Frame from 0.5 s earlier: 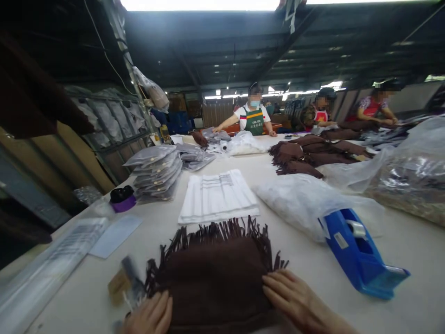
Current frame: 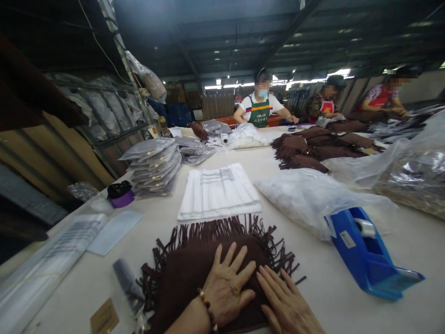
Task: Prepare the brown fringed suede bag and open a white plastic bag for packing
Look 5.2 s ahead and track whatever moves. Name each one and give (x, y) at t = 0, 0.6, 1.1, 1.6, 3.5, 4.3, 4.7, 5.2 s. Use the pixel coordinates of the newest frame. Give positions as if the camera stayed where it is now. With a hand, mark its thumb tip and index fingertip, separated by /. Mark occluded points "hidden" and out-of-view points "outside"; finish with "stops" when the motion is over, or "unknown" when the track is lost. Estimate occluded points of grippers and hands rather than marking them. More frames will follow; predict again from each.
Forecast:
brown fringed suede bag: (212, 278) (213, 284) (204, 295) (208, 282) (213, 259) (215, 280) (216, 274) (217, 270)
left hand: (257, 295)/(260, 263) (268, 329)/(266, 283) (260, 312)/(241, 263) (246, 294)/(247, 270) (135, 237)/(146, 243) (241, 313)/(247, 293) (249, 300)/(253, 280) (247, 297)/(252, 279)
right hand: (273, 300)/(257, 278) (278, 277)/(276, 271) (240, 244)/(243, 251) (251, 256)/(251, 258) (270, 222)/(279, 229) (280, 306)/(264, 296) (280, 275)/(271, 266) (300, 261)/(291, 255)

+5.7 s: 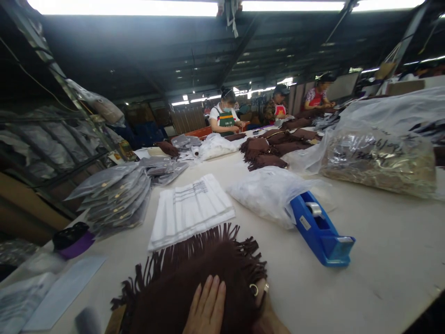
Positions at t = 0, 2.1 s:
left hand: (207, 310)/(224, 286) outside

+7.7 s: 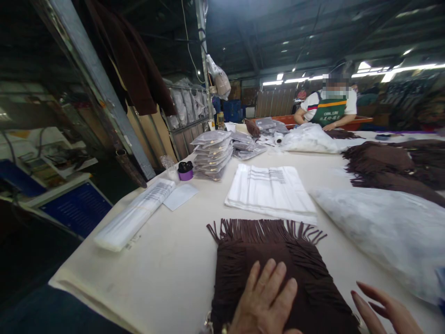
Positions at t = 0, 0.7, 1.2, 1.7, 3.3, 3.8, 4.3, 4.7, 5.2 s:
brown fringed suede bag: (271, 283) (268, 294) (275, 285) (271, 254) (272, 261) stops
small translucent printed packet: hidden hidden hidden hidden hidden hidden outside (272, 289) (269, 249)
left hand: (283, 317)/(278, 274) (258, 308)/(267, 285) (254, 282)/(260, 261) (233, 225)/(238, 236) unknown

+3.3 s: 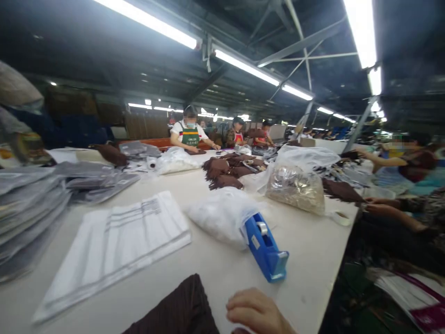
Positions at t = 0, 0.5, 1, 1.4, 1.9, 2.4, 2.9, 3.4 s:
small translucent printed packet: hidden hidden (233, 305) outside outside stops

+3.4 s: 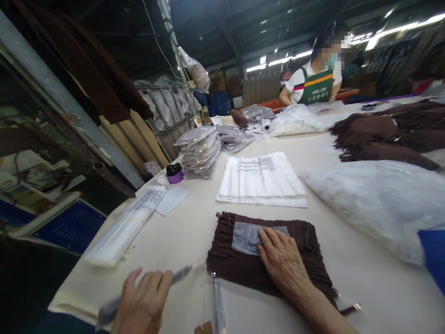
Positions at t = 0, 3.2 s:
left hand: (155, 291)/(174, 279) (220, 314)/(225, 310)
right hand: (262, 244)/(259, 230) (281, 294)/(260, 273)

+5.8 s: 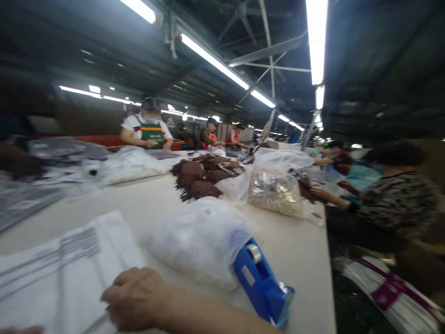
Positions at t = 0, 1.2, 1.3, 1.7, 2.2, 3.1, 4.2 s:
white plastic bag with printed text: (63, 278) (48, 307) (47, 311) (56, 306) (56, 303) (56, 300) (40, 310)
right hand: (115, 312)/(119, 304) (108, 299)/(104, 295) (109, 293)/(107, 298) (105, 297)/(105, 295) (111, 303)/(112, 313) (112, 297)/(113, 304) outside

